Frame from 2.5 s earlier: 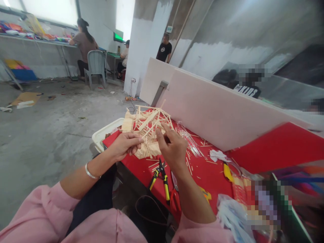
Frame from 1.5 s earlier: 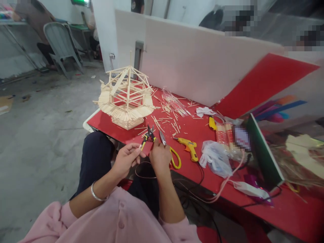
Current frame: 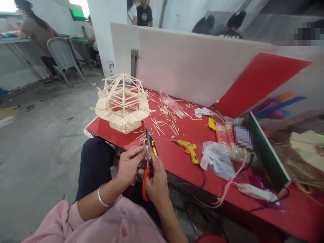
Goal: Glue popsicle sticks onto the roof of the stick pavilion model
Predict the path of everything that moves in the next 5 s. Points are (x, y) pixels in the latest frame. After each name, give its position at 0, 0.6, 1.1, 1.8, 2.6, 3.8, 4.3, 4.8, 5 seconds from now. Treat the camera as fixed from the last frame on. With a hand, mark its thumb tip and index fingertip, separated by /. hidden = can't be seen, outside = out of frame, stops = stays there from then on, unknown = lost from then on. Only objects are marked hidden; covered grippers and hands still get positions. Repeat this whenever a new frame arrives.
scissors with red and yellow handles: (149, 162) (143, 166) (141, 166) (140, 166) (140, 167) (140, 165) (140, 165) (140, 162) (141, 161)
left hand: (148, 151)/(148, 151) (144, 154)/(142, 151) (139, 151)/(139, 150) (140, 154)/(140, 153) (140, 155)/(141, 153) (140, 153)/(140, 152) (140, 153)/(140, 149) unknown
right hand: (144, 168)/(149, 152) (138, 169)/(142, 156) (133, 170)/(140, 155) (131, 172)/(140, 155) (132, 171)/(140, 154) (131, 170)/(139, 155) (133, 168)/(138, 155) (138, 165)/(143, 152) (139, 165)/(144, 150)

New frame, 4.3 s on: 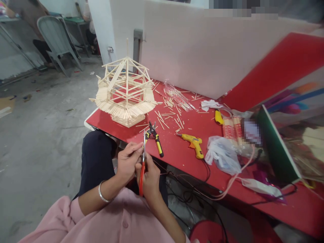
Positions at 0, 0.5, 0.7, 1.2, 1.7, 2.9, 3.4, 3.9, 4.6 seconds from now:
right hand: (136, 163)/(141, 149) (141, 160)/(147, 146) (142, 159)/(147, 145) (141, 161)/(146, 144) (142, 159)/(144, 147) (141, 159)/(144, 145) (138, 158)/(142, 146) (140, 159)/(142, 145) (142, 158)/(144, 146)

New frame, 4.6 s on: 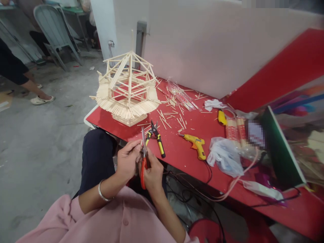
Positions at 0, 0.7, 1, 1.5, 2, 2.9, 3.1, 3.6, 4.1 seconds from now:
scissors with red and yellow handles: (144, 155) (174, 149) stops
yellow hot glue gun: (195, 143) (195, 143) (195, 143) (194, 140) (208, 131) (165, 42) (161, 41) (156, 40) (156, 39)
thin wooden stick: (141, 144) (140, 143) (138, 128) (134, 120) (119, 100) (123, 77) stops
left hand: (142, 145)/(141, 141) (144, 138)/(143, 138) (136, 138)/(135, 139) (136, 126)/(134, 131) (120, 105)/(117, 114) (124, 90)/(120, 99) (125, 90)/(119, 99) (123, 92)/(117, 99) (123, 93)/(118, 100)
right hand: (144, 158)/(146, 146) (148, 139)/(145, 137) (144, 112)/(142, 115) (199, 143)/(206, 141) (202, 138)/(204, 140) (160, 62)/(175, 54) (159, 61)/(173, 49) (158, 61)/(170, 46) (159, 61)/(169, 46)

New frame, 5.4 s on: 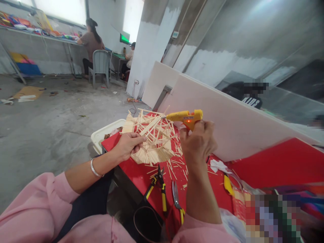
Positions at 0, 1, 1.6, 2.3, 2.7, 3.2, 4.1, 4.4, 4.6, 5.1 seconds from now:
yellow hot glue gun: (188, 117) (188, 119) (182, 121) (171, 126) (166, 129) (165, 131) (181, 123) (214, 160) (211, 194) (199, 206)
thin wooden stick: (152, 127) (153, 127) (152, 127) (149, 129) (145, 133) (145, 133) (149, 129) (152, 127) stops
right hand: (186, 127)/(194, 121) (186, 128)/(193, 122) (182, 129)/(189, 123) (177, 134)/(180, 125) (174, 136)/(176, 130) (173, 137)/(175, 132) (179, 131)/(188, 126) (197, 162)/(212, 170) (208, 200)/(210, 208) (162, 150)/(160, 138)

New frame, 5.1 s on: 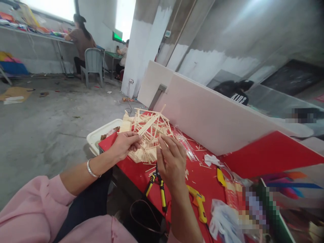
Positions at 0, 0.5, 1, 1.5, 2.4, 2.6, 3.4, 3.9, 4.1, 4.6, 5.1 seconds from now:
right hand: (159, 148)/(157, 137) (150, 131)/(152, 123) (151, 131)/(151, 123) (151, 131)/(152, 122) (151, 131)/(152, 122) (151, 131)/(152, 122) (150, 131)/(152, 122) (150, 131)/(150, 122) (147, 133)/(150, 122) (145, 135)/(150, 123) (145, 135)/(150, 123)

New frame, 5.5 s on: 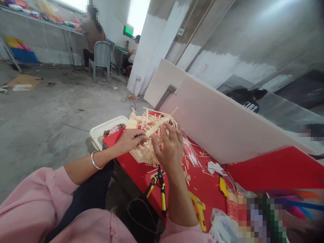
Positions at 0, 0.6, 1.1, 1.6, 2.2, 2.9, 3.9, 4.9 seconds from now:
scissors with red and yellow handles: hidden hidden hidden hidden (205, 227) (214, 231) (198, 237) (198, 237)
thin wooden stick: hidden hidden hidden hidden hidden hidden (182, 170) (156, 172)
left hand: (148, 137)/(144, 143) (147, 138)/(145, 143) (147, 137)/(144, 143) (144, 137)/(145, 140) (153, 184)/(154, 186) (152, 180)/(153, 176) (166, 184)/(168, 186) (149, 167)/(147, 165)
right hand: (153, 136)/(158, 124) (154, 137)/(158, 127) (154, 137)/(158, 127) (155, 140)/(158, 129) (174, 203)/(174, 194) (173, 214)/(175, 200) (185, 166)/(177, 168) (166, 180)/(163, 173)

